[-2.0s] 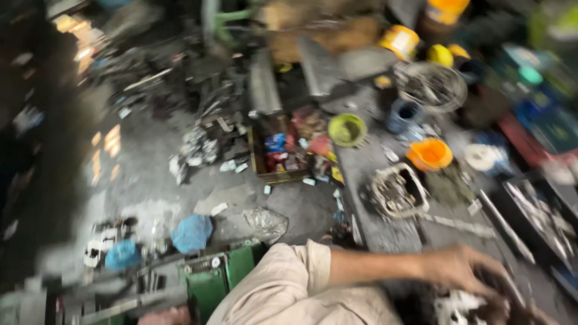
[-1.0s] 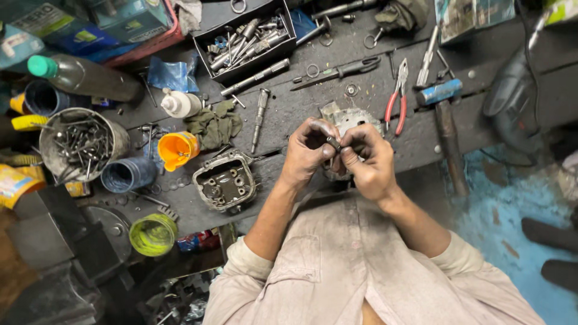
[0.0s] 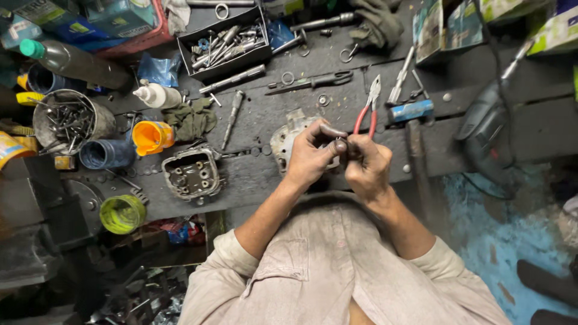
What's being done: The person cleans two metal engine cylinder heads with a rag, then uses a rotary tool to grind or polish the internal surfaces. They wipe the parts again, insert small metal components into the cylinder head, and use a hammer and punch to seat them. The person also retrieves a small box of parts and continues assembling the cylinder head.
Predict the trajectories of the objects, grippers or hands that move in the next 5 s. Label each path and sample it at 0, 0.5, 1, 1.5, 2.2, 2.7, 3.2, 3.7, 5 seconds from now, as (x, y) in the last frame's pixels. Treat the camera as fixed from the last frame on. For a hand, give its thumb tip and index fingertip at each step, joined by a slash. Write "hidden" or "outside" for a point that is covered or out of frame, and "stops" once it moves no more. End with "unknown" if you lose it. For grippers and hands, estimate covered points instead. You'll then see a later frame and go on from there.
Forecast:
aluminium cylinder head with rocker assembly: (294, 143) (294, 143) (294, 143) (284, 149) (314, 162) (315, 159) (319, 160) (324, 158) (307, 149)
dark grey electric drill: (486, 125) (486, 125) (486, 125) (486, 125) (486, 125) (486, 125) (487, 125) (573, 140) (434, 164)
left hand: (344, 142)/(340, 137) (260, 41)/(248, 24) (257, 153)/(254, 145) (269, 158)/(253, 142) (309, 170)/(297, 155) (298, 179)/(279, 160) (285, 149)/(281, 134) (286, 149)/(285, 140) (286, 150)/(286, 141)
right hand: (352, 145)/(349, 144) (382, 131)/(386, 121) (358, 133)/(354, 121) (307, 126)/(305, 122) (339, 138)/(334, 118) (344, 153)/(344, 146) (452, 152)/(514, 129) (565, 195)/outside (490, 195)/(432, 134)

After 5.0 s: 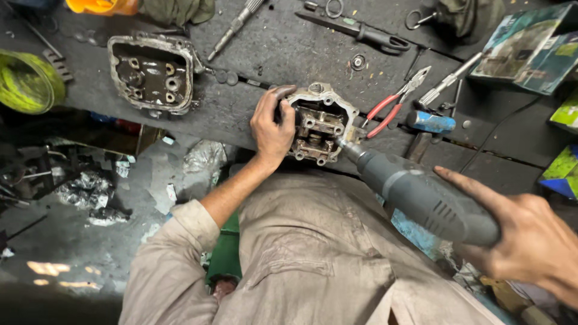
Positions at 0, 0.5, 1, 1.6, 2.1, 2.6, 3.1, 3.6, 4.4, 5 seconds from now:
aluminium cylinder head with rocker assembly: (318, 126) (319, 129) (306, 126) (313, 130) (308, 131) (314, 135) stops
dark grey electric drill: (424, 197) (437, 217) (445, 184) (476, 164) stops
olive green rag: (179, 11) (179, 11) (179, 11) (179, 11) (179, 11) outside (281, 128) (248, 147) (180, 131) (287, 94)
left hand: (285, 101)/(289, 90) (277, 99)/(280, 88) (263, 96)/(265, 87) (265, 105)/(253, 81) (271, 154)/(268, 141) outside (238, 135)/(245, 118) (198, 163)/(225, 137) (168, 118)/(171, 105) (317, 132)/(318, 110)
right hand: (454, 249)/(441, 168) (455, 265)/(453, 218) (418, 217)/(452, 196) (378, 168)/(399, 147) (337, 105)/(336, 85) (361, 100)/(366, 81) (302, 150)/(311, 117) (326, 136)/(339, 113) (296, 139)/(296, 130) (401, 1)/outside

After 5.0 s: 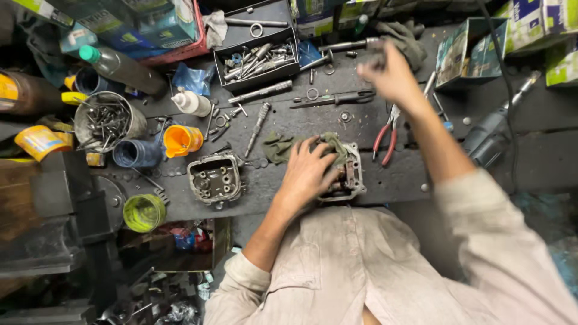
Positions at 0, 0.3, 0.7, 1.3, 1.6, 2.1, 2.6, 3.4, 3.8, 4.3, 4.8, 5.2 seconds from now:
olive green rag: (303, 149) (273, 141) (302, 145) (312, 140) (316, 141) (316, 141) (291, 148) stops
dark punch tool with rounded green top: (360, 25) (362, 40) (364, 63) (368, 107) (361, 110) (339, 124) (339, 128) (340, 134) (334, 134) (335, 121) (338, 126) (341, 131)
left hand: (338, 168)/(332, 153) (272, 144)/(273, 131) (333, 166)/(325, 159) (319, 167)/(322, 161) (307, 158)/(315, 155) (310, 153)/(313, 141) (322, 153)/(331, 134) (360, 147)/(350, 123) (350, 133)/(347, 120) (344, 121)/(339, 111) (351, 128)/(350, 119) (349, 133)/(348, 122)

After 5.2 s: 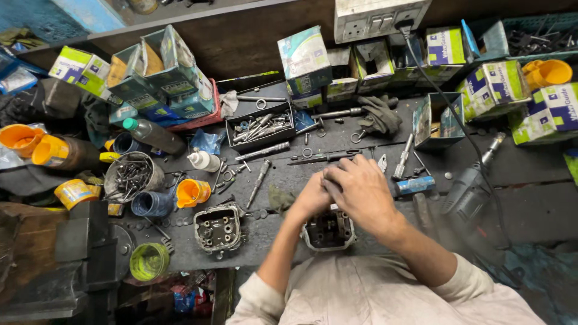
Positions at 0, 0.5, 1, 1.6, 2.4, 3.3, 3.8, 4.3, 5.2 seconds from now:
olive green rag: (281, 199) (281, 199) (281, 199) (281, 199) (281, 199) (295, 178) (337, 233) (354, 204) (334, 207)
dark punch tool with rounded green top: (331, 185) hidden hidden (326, 188) (380, 93) hidden hidden hidden hidden
left hand: (340, 188)/(339, 178) (331, 171)/(338, 166) (338, 196)/(355, 178) (333, 208)/(333, 197) (337, 203)/(339, 192) (272, 174)/(277, 172) (319, 229)/(314, 217) (309, 225)/(305, 217) (295, 230)/(292, 224)
right hand: (325, 183)/(329, 174) (320, 181)/(318, 162) (326, 185)/(322, 162) (321, 186)/(320, 184) (386, 78)/(382, 93) (356, 144)/(354, 140) (346, 237)/(335, 214) (358, 216)/(350, 205) (351, 209)/(353, 207)

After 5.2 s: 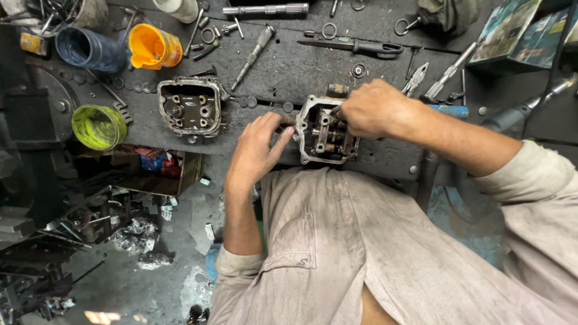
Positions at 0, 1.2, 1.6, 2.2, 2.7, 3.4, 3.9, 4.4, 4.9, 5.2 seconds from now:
aluminium cylinder head with rocker assembly: (327, 132) (329, 132) (326, 124) (329, 115) (323, 119) (327, 119) (331, 122) stops
olive green rag: (340, 112) (273, 101) (264, 77) stops
left hand: (292, 131)/(288, 122) (272, 90)/(272, 80) (318, 84)/(316, 73) (333, 89)/(338, 72) (305, 98)/(309, 87) (312, 119)/(316, 105) (300, 129)/(296, 111) (293, 125)/(288, 115) (296, 137)/(294, 108) (294, 134)/(284, 112)
right hand: (360, 120)/(362, 117) (357, 141)/(339, 136) (346, 122)/(335, 116) (337, 106)/(338, 89) (337, 103)/(335, 88) (352, 121)/(349, 108) (384, 133)/(365, 130) (379, 131)/(367, 122) (387, 97)/(377, 90) (388, 97)/(379, 90)

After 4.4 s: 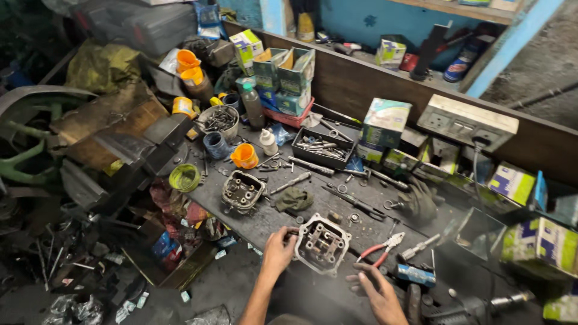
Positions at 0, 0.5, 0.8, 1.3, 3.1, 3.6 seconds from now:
left hand: (296, 234)/(296, 227) (294, 243)/(301, 223) (294, 242)/(294, 224) (280, 222)/(277, 215) unknown
right hand: (360, 273)/(352, 264) (368, 243)/(363, 237) (369, 243)/(364, 237) (381, 264)/(374, 258) unknown

